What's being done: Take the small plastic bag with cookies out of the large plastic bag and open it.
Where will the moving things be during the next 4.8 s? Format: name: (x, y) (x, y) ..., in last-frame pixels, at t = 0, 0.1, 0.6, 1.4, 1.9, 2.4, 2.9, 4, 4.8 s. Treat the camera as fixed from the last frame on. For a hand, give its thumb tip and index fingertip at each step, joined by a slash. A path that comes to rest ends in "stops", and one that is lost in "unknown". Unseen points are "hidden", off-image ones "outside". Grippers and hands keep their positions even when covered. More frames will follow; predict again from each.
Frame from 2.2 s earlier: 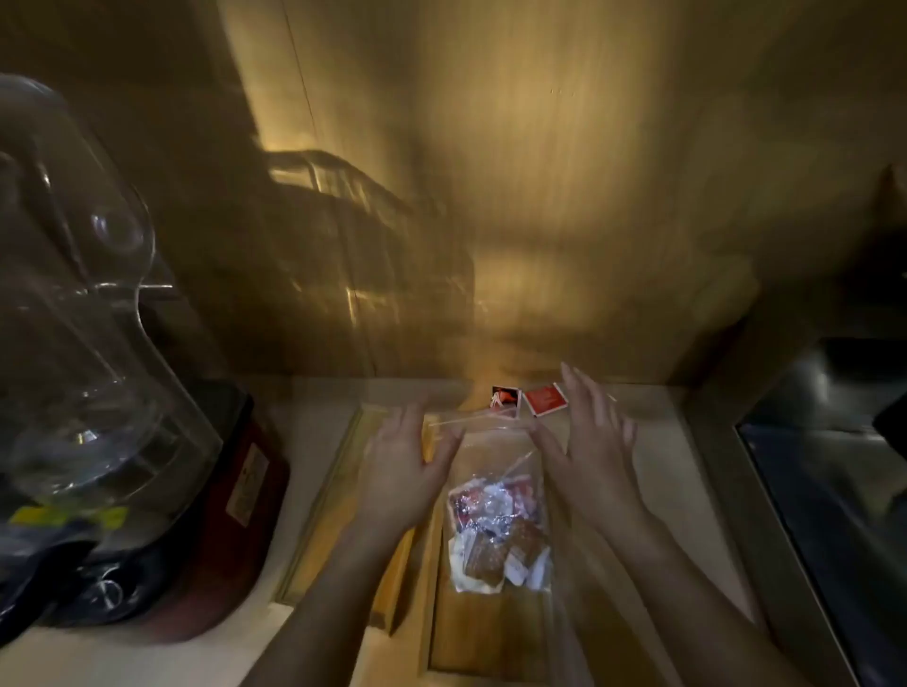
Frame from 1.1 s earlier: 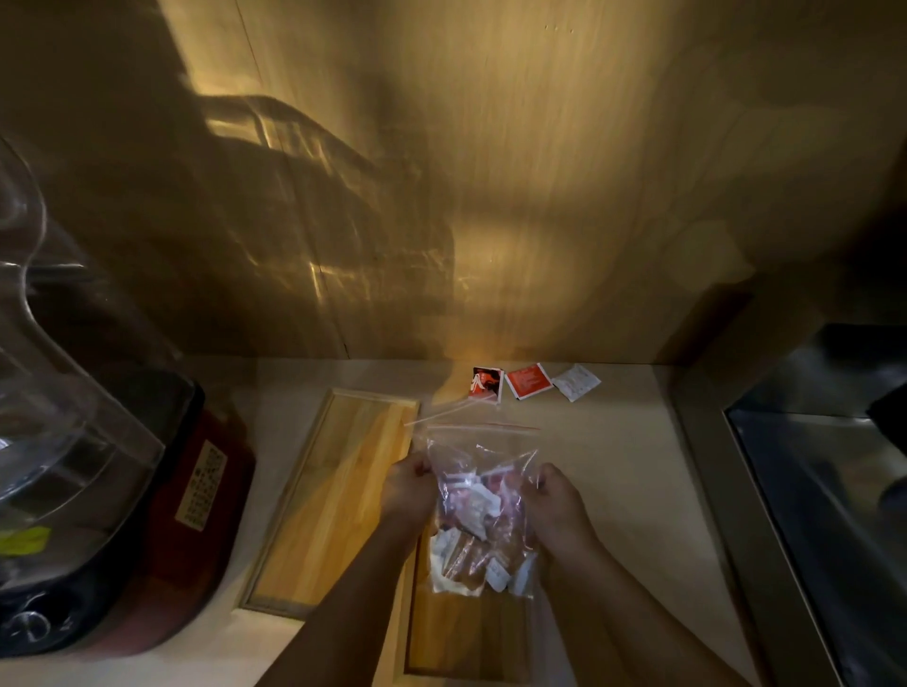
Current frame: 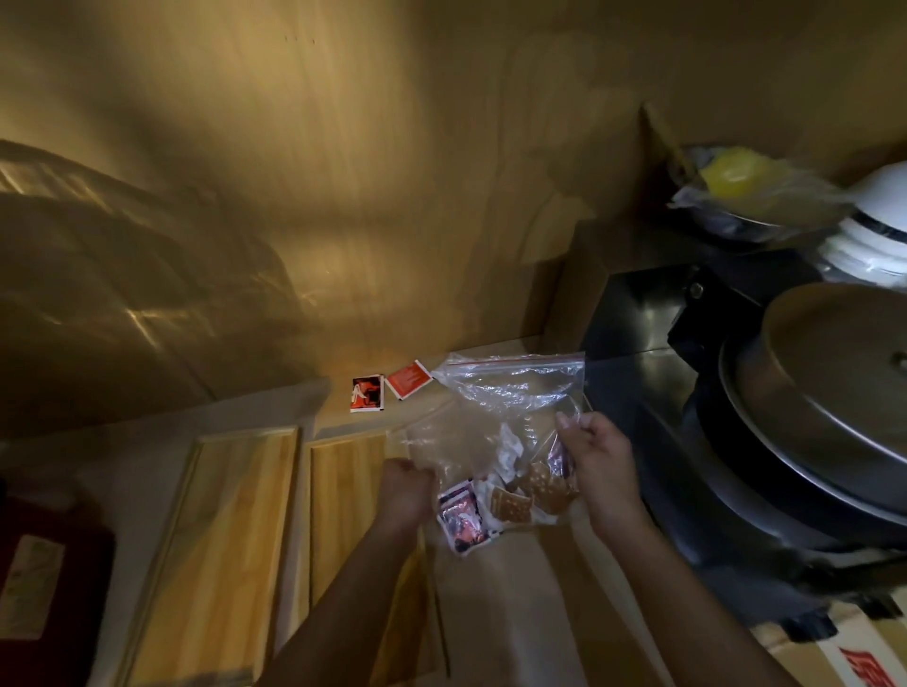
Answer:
clear zip bag (cookie bag): (519, 439) (503, 438) (397, 495) (330, 556) (334, 556) (331, 554) (323, 534) (346, 553) (333, 530)
clear zip bag (red packet bag): (453, 475) (448, 483) (395, 549) stops
bunch of wrapped cookies: (522, 489) (510, 488) (411, 538) hidden hidden hidden hidden hidden (319, 549)
bunch of red packets: (463, 517) (463, 521) (440, 567) stops
left hand: (431, 473)/(434, 472) (414, 445)/(409, 439) (347, 443)/(350, 451) (326, 475)/(316, 493) (337, 469)/(323, 500) (335, 473)/(331, 497) (341, 504)/(344, 533) (320, 531)/(334, 485) (359, 527)/(313, 479)
right hand: (558, 416)/(565, 440) (542, 413)/(548, 437) (420, 455)/(433, 468) (302, 498)/(311, 498) (331, 493)/(329, 515) (343, 504)/(335, 529) (351, 513)/(353, 531) (341, 517)/(336, 511) (373, 478)/(396, 501)

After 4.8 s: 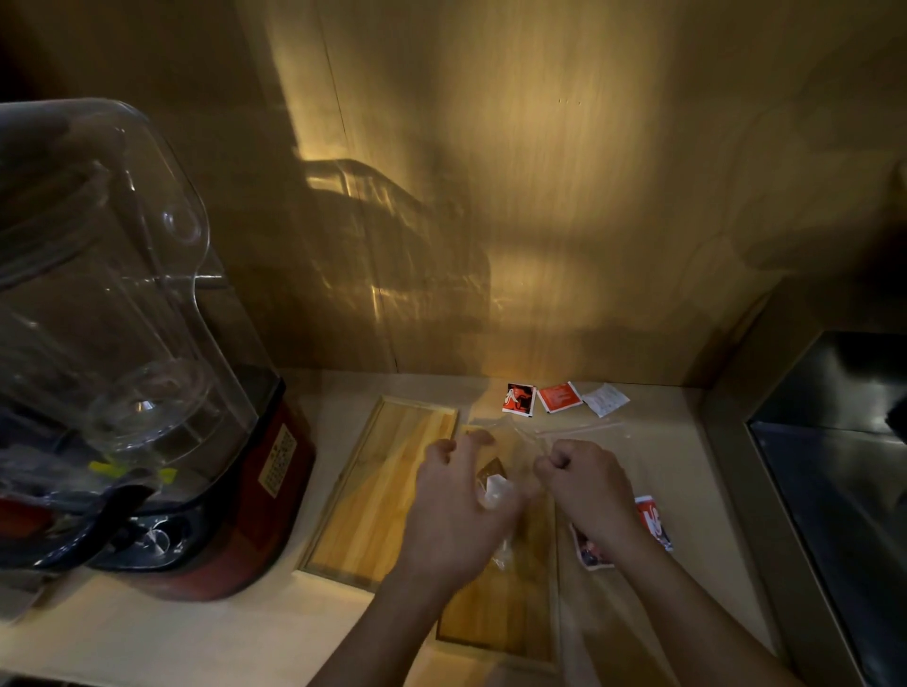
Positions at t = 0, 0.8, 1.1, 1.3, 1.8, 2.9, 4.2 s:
clear zip bag (cookie bag): (510, 482) (508, 583) (504, 549) (503, 540) (502, 530) (501, 484) (496, 497)
bunch of wrapped cookies: (496, 493) (504, 636) (510, 601) (507, 597) (507, 576) (499, 485) (499, 522)
left hand: (532, 487)/(495, 440) (473, 514)/(466, 527) (451, 465)/(457, 430) (495, 508)/(465, 443) (480, 599)/(489, 562) (454, 464)/(462, 467) (445, 440)/(453, 452)
right hand: (537, 459)/(556, 483) (558, 504)/(568, 516) (533, 457)/(538, 439) (512, 526)/(524, 453) (544, 591)/(525, 541) (541, 474)/(542, 481) (544, 437)/(544, 449)

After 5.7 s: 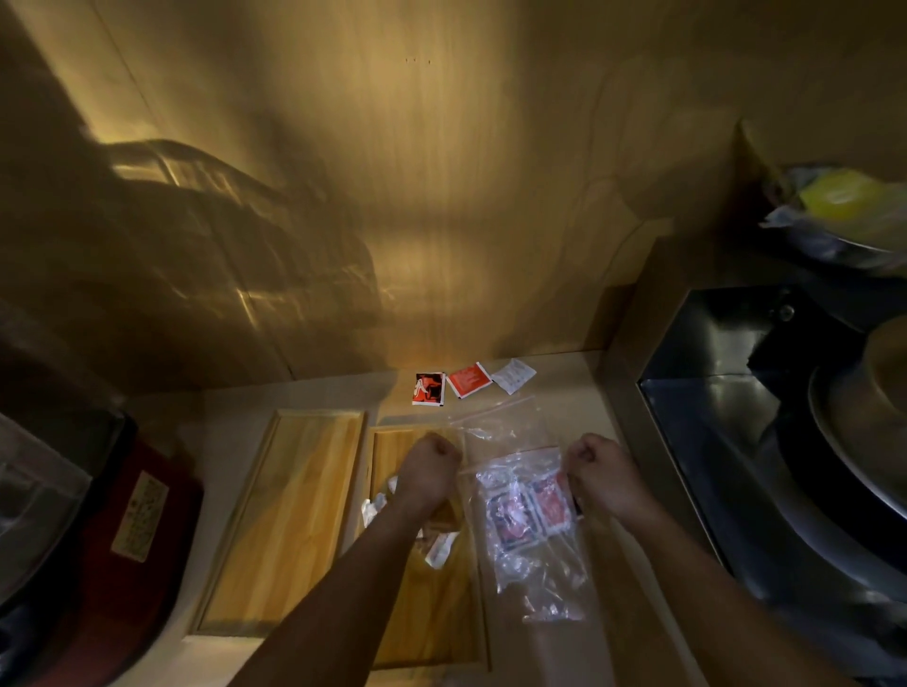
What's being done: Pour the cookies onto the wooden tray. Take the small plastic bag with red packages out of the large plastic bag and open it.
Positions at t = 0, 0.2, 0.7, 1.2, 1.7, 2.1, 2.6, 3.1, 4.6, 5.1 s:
clear zip bag (cookie bag): (530, 538) (534, 541) (537, 562) stops
clear zip bag (red packet bag): (513, 470) (513, 470) (512, 464) (494, 392) (501, 421) (492, 447) (488, 466) (483, 470) (488, 448) (481, 457)
bunch of red packets: (529, 510) (529, 510) (525, 500) (511, 440) (511, 455) (506, 469) (499, 488) hidden (500, 485) (490, 475)
left hand: (455, 450)/(458, 453) (467, 440)/(457, 438) (484, 443)/(477, 457) (467, 391)/(462, 383) (473, 423)/(482, 425) (497, 437)/(490, 436) (496, 460)/(482, 458) (478, 433)/(494, 442) (484, 430)/(488, 448) (466, 437)/(472, 420)
right hand: (568, 461)/(563, 465) (560, 455)/(559, 465) (546, 447)/(542, 452) (546, 406)/(541, 409) (522, 405)/(517, 406) (477, 418)/(486, 429) (480, 438)/(489, 451) (479, 452)/(477, 463) (490, 429)/(500, 442) (480, 426)/(477, 430)

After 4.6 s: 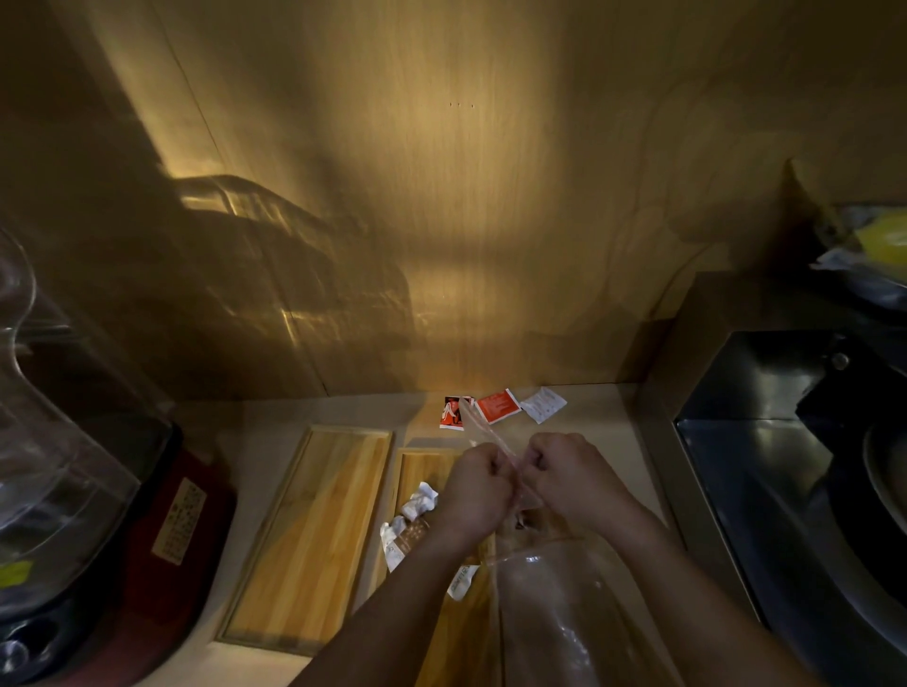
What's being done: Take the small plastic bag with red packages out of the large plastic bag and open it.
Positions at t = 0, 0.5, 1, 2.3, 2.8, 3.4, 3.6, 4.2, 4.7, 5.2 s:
clear zip bag (red packet bag): (513, 482) (507, 490) (498, 488) (442, 469) (321, 483) (291, 503) (302, 499) (306, 501) (290, 527) (275, 535)
bunch of red packets: (524, 520) (516, 508) (508, 496) (450, 491) (342, 506) (322, 540) (330, 530) (331, 533) (316, 533) (315, 489)
left hand: (510, 462)/(513, 481) (491, 468)/(498, 451) (453, 470)/(467, 435) (408, 443)/(390, 456) (261, 473)/(277, 471) (276, 517)/(244, 481) (314, 563)/(280, 516) (285, 561)/(286, 565) (246, 535)/(250, 537) (229, 523)/(232, 523)
right hand: (517, 461)/(526, 475) (506, 457)/(503, 462) (525, 458)/(513, 455) (470, 386)/(484, 411) (358, 435)/(356, 455) (336, 489)/(336, 495) (351, 516)/(353, 504) (357, 535)/(349, 532) (329, 541)/(321, 552) (309, 534)/(313, 533)

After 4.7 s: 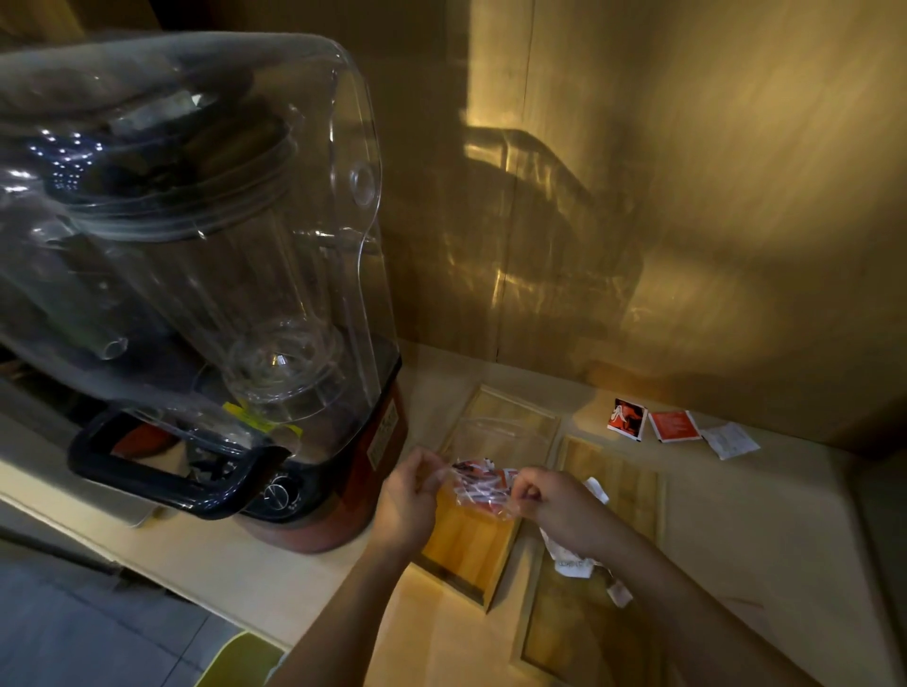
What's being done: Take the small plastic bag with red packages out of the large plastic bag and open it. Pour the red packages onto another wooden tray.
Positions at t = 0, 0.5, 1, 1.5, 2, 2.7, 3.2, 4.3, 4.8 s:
clear zip bag (red packet bag): (482, 475) (480, 474) (472, 483) (463, 504) (470, 537) (485, 456) (645, 508) (689, 652) (698, 636)
bunch of red packets: (482, 486) (497, 447) (489, 455) stops
left hand: (442, 467)/(445, 470) (444, 452)/(446, 453) (435, 455)/(440, 456) (429, 488)/(433, 485) (444, 515)/(447, 533) (454, 480)/(453, 465) (650, 550)/(650, 540) (672, 543)/(681, 558) (648, 377)/(644, 384)
right hand: (514, 501)/(509, 509) (508, 488)/(517, 489) (472, 535)/(486, 488) (498, 514)/(490, 516) (497, 532)/(488, 533) (551, 482)/(552, 461) (751, 579)/(768, 563) (810, 607)/(816, 608) (744, 439)/(748, 442)

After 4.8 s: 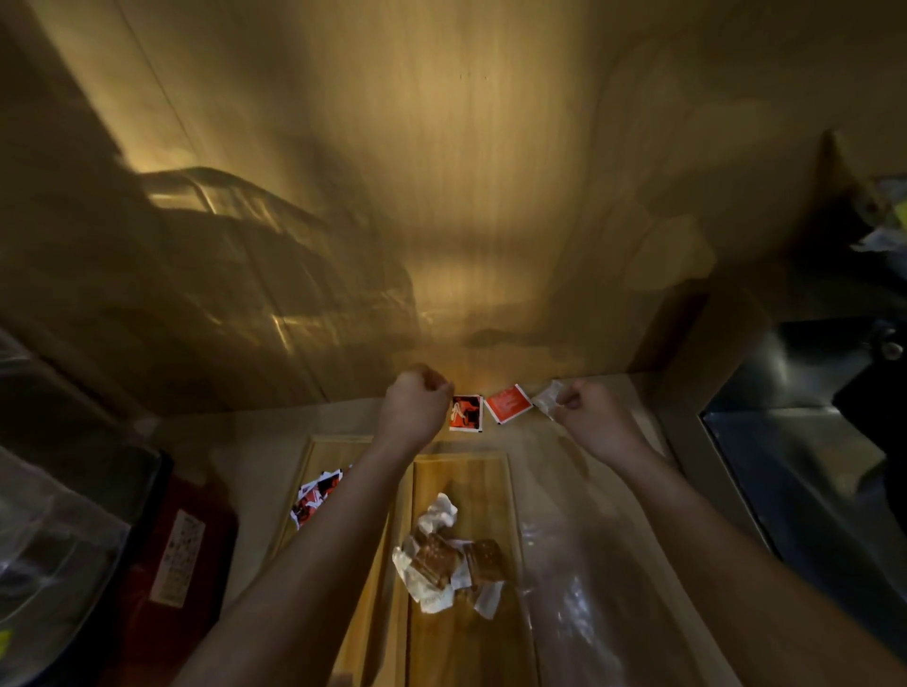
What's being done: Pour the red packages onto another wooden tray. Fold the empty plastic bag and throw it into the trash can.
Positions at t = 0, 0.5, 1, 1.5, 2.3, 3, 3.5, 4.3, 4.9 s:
black and red packet: (465, 414) (465, 414) (466, 413) (436, 400) (315, 495) stops
red packet: (507, 404) (505, 402) (497, 421) (487, 421) (366, 471) stops
white and brown cookie packet: (548, 398) (548, 398) (548, 398) (548, 398) (548, 398) (548, 398) (547, 399) (486, 496) (481, 496)
left hand: (449, 382)/(449, 389) (454, 387)/(445, 391) (470, 421)/(433, 409) (434, 406)/(436, 416) (319, 500)/(322, 522) (476, 487)/(451, 447) (478, 493)/(458, 451) (465, 496)/(455, 454) (470, 495)/(456, 456)
right hand: (548, 407)/(553, 408) (510, 386)/(519, 384) (494, 417)/(509, 403) (503, 419)/(507, 416) (386, 466)/(389, 462) (501, 410)/(502, 414) (544, 409)/(552, 393) (489, 498)/(500, 497) (492, 478)/(504, 464)

